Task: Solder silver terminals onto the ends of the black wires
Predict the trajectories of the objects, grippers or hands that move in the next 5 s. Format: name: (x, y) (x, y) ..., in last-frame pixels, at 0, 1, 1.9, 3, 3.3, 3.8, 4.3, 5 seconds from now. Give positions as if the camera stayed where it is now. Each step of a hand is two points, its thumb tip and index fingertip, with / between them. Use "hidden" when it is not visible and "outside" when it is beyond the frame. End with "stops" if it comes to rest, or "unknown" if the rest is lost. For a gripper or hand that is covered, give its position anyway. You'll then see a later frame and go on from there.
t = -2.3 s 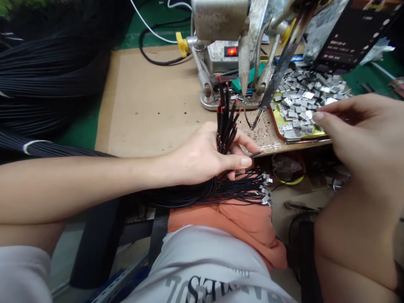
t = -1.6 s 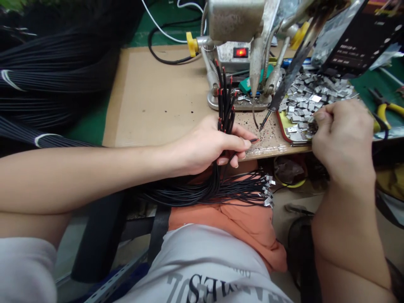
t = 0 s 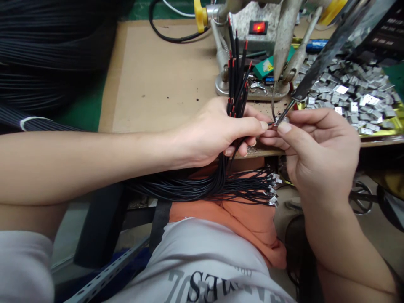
bundle of black wires with red tips: (236, 114) (235, 116) (235, 120) (243, 135) (250, 153) (241, 140) (241, 143) (237, 139)
left hand: (265, 127)/(269, 126) (264, 129)/(269, 127) (269, 132)/(269, 132) (298, 163)/(278, 153) (275, 185)/(270, 171) (308, 166)/(267, 165) (291, 175)/(273, 162) (273, 172)/(271, 153)
right hand: (274, 123)/(290, 118) (274, 125)/(289, 121) (271, 129)/(291, 127) (286, 145)/(294, 147) (276, 148)/(280, 141) (273, 150)/(290, 156) (271, 153)/(287, 152) (306, 133)/(303, 131)

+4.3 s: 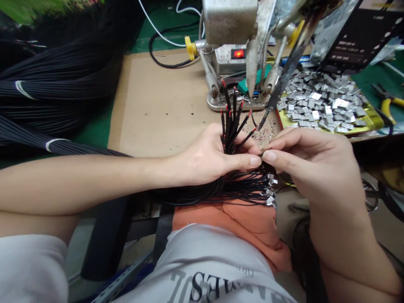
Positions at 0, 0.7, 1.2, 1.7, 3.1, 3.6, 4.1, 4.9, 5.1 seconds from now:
bundle of black wires with red tips: (229, 148) (226, 145) (225, 142) (221, 129) (221, 125) (220, 125) (221, 128) stops
left hand: (272, 172)/(257, 162) (259, 171)/(256, 155) (254, 159)/(256, 151) (249, 142)/(256, 136) (247, 137)/(253, 132) (247, 139)/(253, 133) (248, 143)/(253, 134) stops
right hand: (254, 155)/(267, 153) (287, 136)/(283, 134) (317, 134)/(317, 124) unknown

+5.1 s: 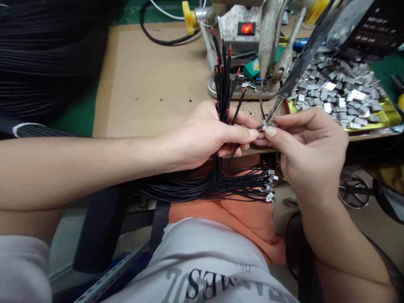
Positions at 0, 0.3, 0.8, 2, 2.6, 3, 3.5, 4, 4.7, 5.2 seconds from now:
bundle of black wires with red tips: (223, 119) (223, 120) (222, 119) (237, 146) (239, 146) (239, 147) (238, 145) (233, 137) (230, 145) (234, 148)
left hand: (254, 138)/(258, 129) (256, 139)/(262, 131) (254, 136)/(261, 125) (293, 175)/(264, 165) (277, 173)/(264, 166) (274, 174)/(261, 167) (289, 170)/(264, 161) (305, 149)/(256, 145) (281, 170)/(259, 169) (270, 166)/(262, 174)

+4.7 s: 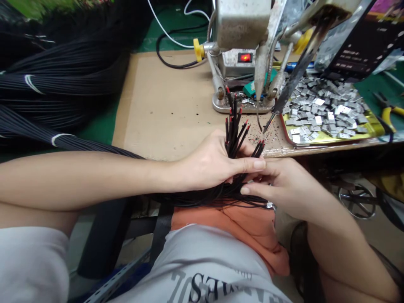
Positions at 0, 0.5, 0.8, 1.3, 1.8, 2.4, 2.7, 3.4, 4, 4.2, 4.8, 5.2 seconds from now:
bundle of black wires with red tips: (232, 152) (236, 155) (232, 150) (236, 153) (235, 152) (228, 132) (227, 129) (227, 127) (228, 127) stops
left hand: (277, 174)/(258, 174) (268, 171)/(261, 178) (272, 167)/(258, 170) (266, 172)/(258, 175) (275, 181)/(258, 171) (254, 150)/(261, 138) (253, 145)/(259, 136) (253, 140)/(258, 135) (250, 143)/(257, 134) (251, 143)/(257, 135) (252, 145)/(256, 138) (254, 144)/(259, 137)
right hand: (241, 186)/(240, 189) (260, 155)/(263, 159) (266, 152)/(268, 152) (258, 159)/(272, 163) (258, 160)/(268, 167) (263, 137)/(275, 126) (262, 135)/(271, 127) (263, 133)/(274, 127) (263, 133)/(275, 127) (263, 133)/(274, 127) (263, 135)/(274, 131) (262, 135)/(272, 133)

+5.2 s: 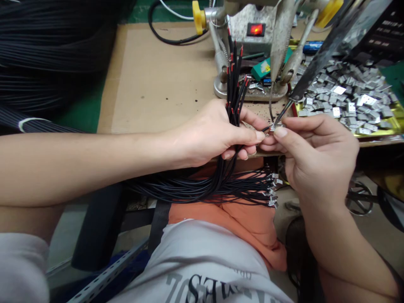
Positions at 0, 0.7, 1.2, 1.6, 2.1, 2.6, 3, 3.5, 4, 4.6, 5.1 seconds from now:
bundle of black wires with red tips: (234, 120) (233, 121) (233, 120) (233, 119) (233, 122) (244, 145) (242, 143) (239, 141) (241, 141) (238, 141) (231, 125)
small silver terminal: hidden hidden hidden hidden hidden hidden hidden (333, 127) hidden hidden (290, 126)
left hand: (261, 138)/(268, 130) (261, 136)/(268, 132) (262, 137)/(267, 132) (261, 136)/(265, 131) (262, 138)/(266, 132) (268, 164)/(275, 163) (265, 159)/(279, 158) (271, 166)/(265, 157) (270, 159)/(267, 166) (276, 160)/(267, 151) (260, 139)/(267, 134)
right hand: (272, 127)/(284, 125) (272, 128)/(285, 124) (273, 127)/(286, 124) (271, 128)/(283, 125) (270, 130)/(282, 128) (329, 129)/(330, 121) (308, 127)/(307, 124) (334, 114)/(342, 112) (269, 150)/(280, 146) (275, 142)/(283, 154) (280, 128)/(296, 120)

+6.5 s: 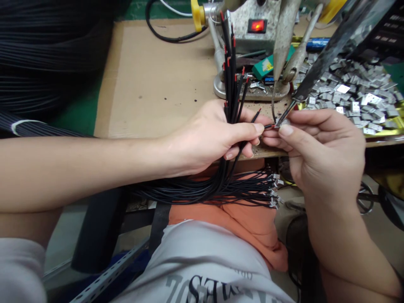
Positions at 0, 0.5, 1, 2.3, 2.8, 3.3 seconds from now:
right hand: (276, 126)/(291, 117) (277, 127)/(292, 117) (276, 127)/(289, 119) (274, 128)/(289, 120) (273, 132)/(288, 128) (274, 131)/(290, 126)

